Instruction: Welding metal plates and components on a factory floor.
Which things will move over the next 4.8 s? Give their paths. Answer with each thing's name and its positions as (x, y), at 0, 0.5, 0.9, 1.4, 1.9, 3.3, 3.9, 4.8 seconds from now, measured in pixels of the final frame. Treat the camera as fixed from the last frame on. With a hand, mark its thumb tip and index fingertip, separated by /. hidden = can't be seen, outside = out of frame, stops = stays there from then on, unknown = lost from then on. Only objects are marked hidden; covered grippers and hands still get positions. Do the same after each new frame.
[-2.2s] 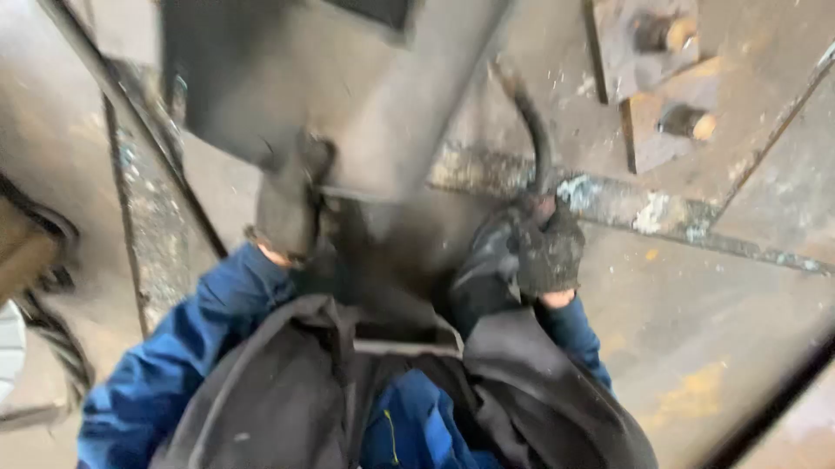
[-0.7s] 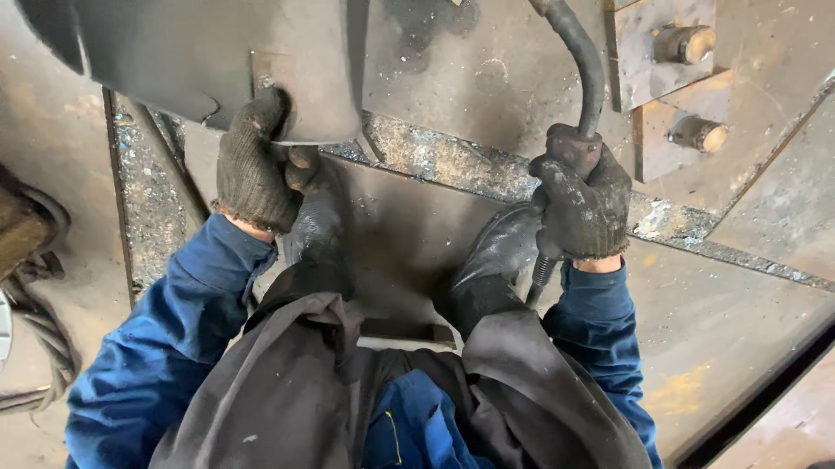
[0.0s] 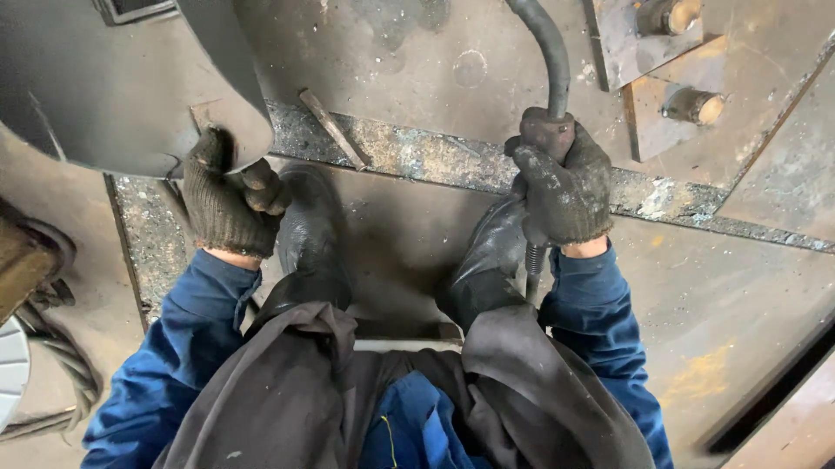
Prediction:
handheld welding shield: (130, 78) (118, 99) (147, 105) (411, 74) (435, 90) (388, 86) (429, 94) (113, 83)
welding torch: (557, 85) (532, 77) (520, 71) (509, 250) (515, 251) (502, 244) (501, 259) (515, 107)
left hand: (208, 134)/(233, 152) (203, 135)/(235, 155) (214, 138)/(244, 153) (294, 157)/(304, 163) (308, 155)/(320, 181) (271, 153)/(284, 156) (305, 159)/(317, 183) (192, 128)/(222, 167)
right hand: (526, 154)/(528, 124) (497, 151)/(503, 127) (487, 148)/(490, 132) (506, 168)/(514, 150) (518, 185)/(532, 145) (501, 171)/(514, 150) (500, 172)/(512, 139) (499, 181)/(504, 162)

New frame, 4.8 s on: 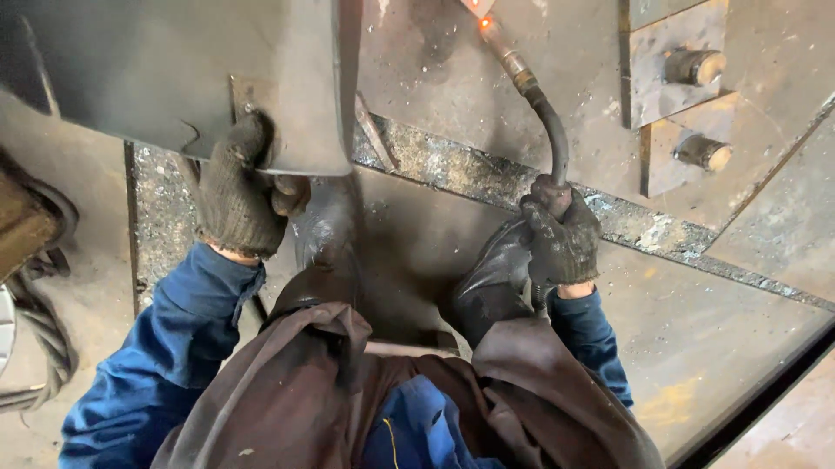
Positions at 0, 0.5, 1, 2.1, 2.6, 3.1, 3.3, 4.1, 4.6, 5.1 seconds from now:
handheld welding shield: (183, 72) (191, 53) (124, 55) (175, 20) outside outside outside outside outside outside
welding torch: (555, 137) (549, 131) (554, 137) (586, 176) (574, 80) outside outside (548, 164) (525, 191) (525, 196)
rusty square plate with stud: hidden hidden outside outside outside outside outside outside outside (352, 9)
left hand: (250, 124)/(272, 164) (252, 127)/(273, 150) (177, 111)/(204, 151) (197, 111)/(229, 139) (193, 109)/(217, 134) (193, 98)/(209, 130) (200, 107)/(221, 138) (46, 150)/(134, 155) outside outside
right hand: (531, 206)/(537, 188) (525, 199)/(535, 179) (535, 199)/(530, 183) (556, 237)/(552, 223) (542, 140)/(542, 133) outside/(534, 0) outside (539, 226)/(558, 218) (522, 255)/(548, 233) (518, 251)/(548, 228)

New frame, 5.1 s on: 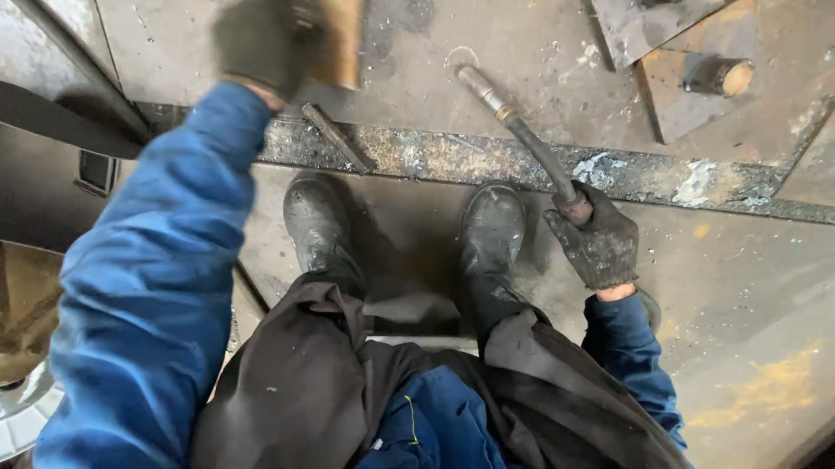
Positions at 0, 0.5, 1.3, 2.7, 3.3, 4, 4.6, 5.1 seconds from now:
handheld welding shield: (55, 169) (55, 169) (55, 169) (82, 120) (116, 129) (333, 86) (431, 116) (428, 127)
welding torch: (541, 156) (586, 140) (576, 111) (591, 122) (597, 121) (577, 119) (606, 245) hidden
rusty square plate with stud: (326, 36) (449, 77) (420, 42) (446, 44) (446, 44) hidden hidden hidden
left hand: (316, 29)/(289, 26) (435, 93)/(467, 78) (423, 50)/(401, 12) (176, 181)/(211, 188) (181, 157)/(203, 160) (326, 182)/(323, 170) (337, 178)/(346, 186) (329, 186)/(339, 180)
right hand: (546, 214)/(575, 183) (562, 210)/(594, 193) (560, 185)/(562, 167) (579, 194)/(575, 180) (582, 180)/(577, 169) (579, 178)/(556, 160) (550, 181)/(538, 156) (549, 254)/(541, 233)

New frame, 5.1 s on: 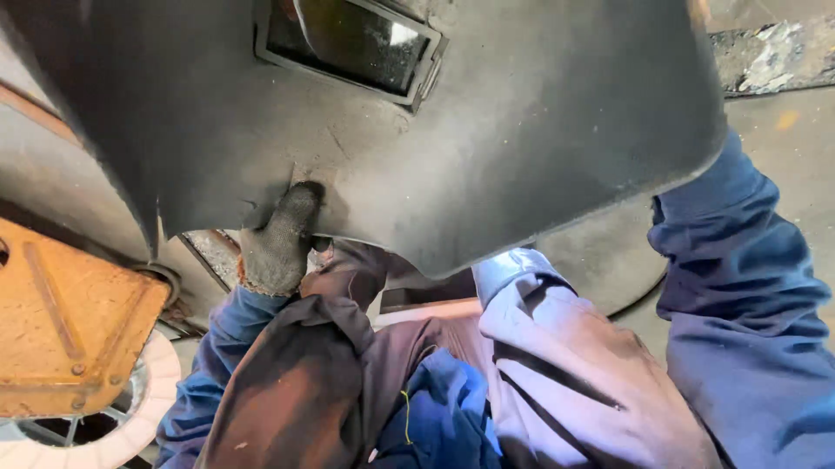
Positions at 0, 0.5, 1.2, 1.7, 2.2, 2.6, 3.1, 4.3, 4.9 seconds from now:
handheld welding shield: (378, 111) (366, 109) (369, 110) (368, 112) (373, 112) (381, 115) (400, 121) (438, 118) (245, 104)
left hand: (300, 201)/(310, 189) (292, 196)/(300, 190) (290, 193)/(296, 186) (291, 197)/(295, 190) (294, 196)/(290, 180) (296, 196)/(301, 187) (297, 199)/(298, 190) (307, 188)/(308, 181) (363, 174)/(369, 165)
right hand: (572, 200)/(558, 180) (568, 215)/(555, 193) (545, 227)/(533, 205) (535, 241)/(524, 217) (528, 251)/(517, 226) (524, 265)/(512, 238) (520, 276)/(508, 247) (441, 220)/(429, 187) (504, 128)/(491, 103)

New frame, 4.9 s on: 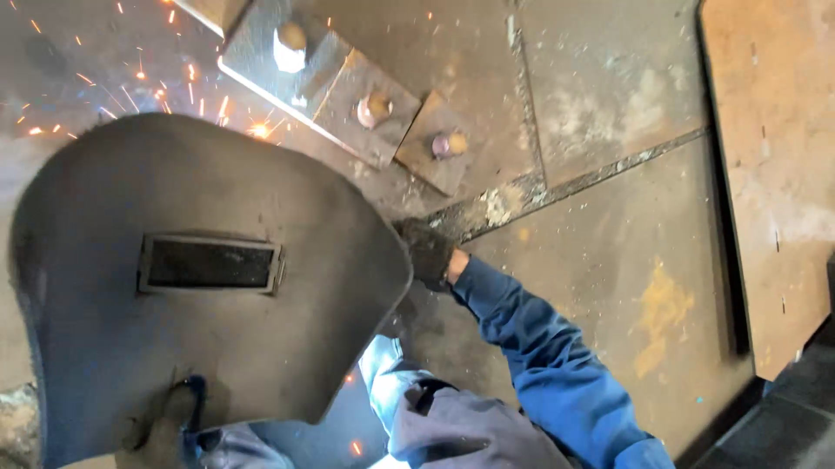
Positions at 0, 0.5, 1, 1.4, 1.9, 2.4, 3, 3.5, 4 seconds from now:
handheld welding shield: (209, 274) (251, 247) (287, 225) (312, 209) (319, 222) (321, 219) stops
right hand: (389, 256)/(375, 242) (397, 249)/(388, 238) (400, 254)/(389, 236) (356, 342)/(341, 328) (404, 372)/(390, 359) (419, 376)/(405, 360) (422, 380)/(409, 362) (423, 379)/(410, 360) (424, 377)/(412, 357)

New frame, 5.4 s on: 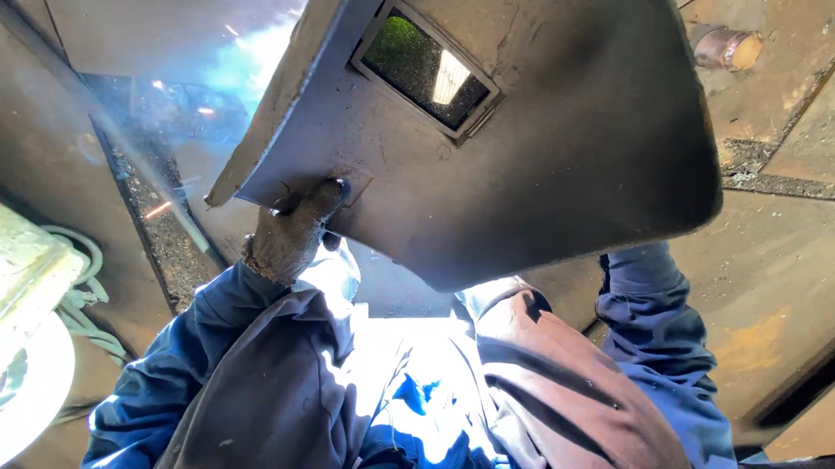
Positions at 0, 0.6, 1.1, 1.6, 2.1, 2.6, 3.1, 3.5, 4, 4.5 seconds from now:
handheld welding shield: (472, 117) (468, 116) (471, 119) (467, 120) (468, 118) (465, 113) (463, 116) (462, 119) (464, 120) (221, 141)
left hand: (340, 192)/(339, 189) (338, 192)/(337, 189) (334, 196)/(333, 190) (330, 197)/(331, 195) (326, 199)/(329, 206) (322, 199)/(327, 200) (320, 198)/(320, 202) (318, 203)/(318, 198) (318, 204)/(319, 203) (266, 206)/(265, 190)
right hand: (480, 294)/(483, 270) (483, 290)/(487, 265) (489, 279)/(495, 254) (492, 275)/(500, 251) (497, 271)/(507, 247) (502, 272)/(513, 248) (507, 259)/(520, 235) (511, 249)/(526, 227) (491, 206)/(515, 176) (523, 242)/(550, 214)

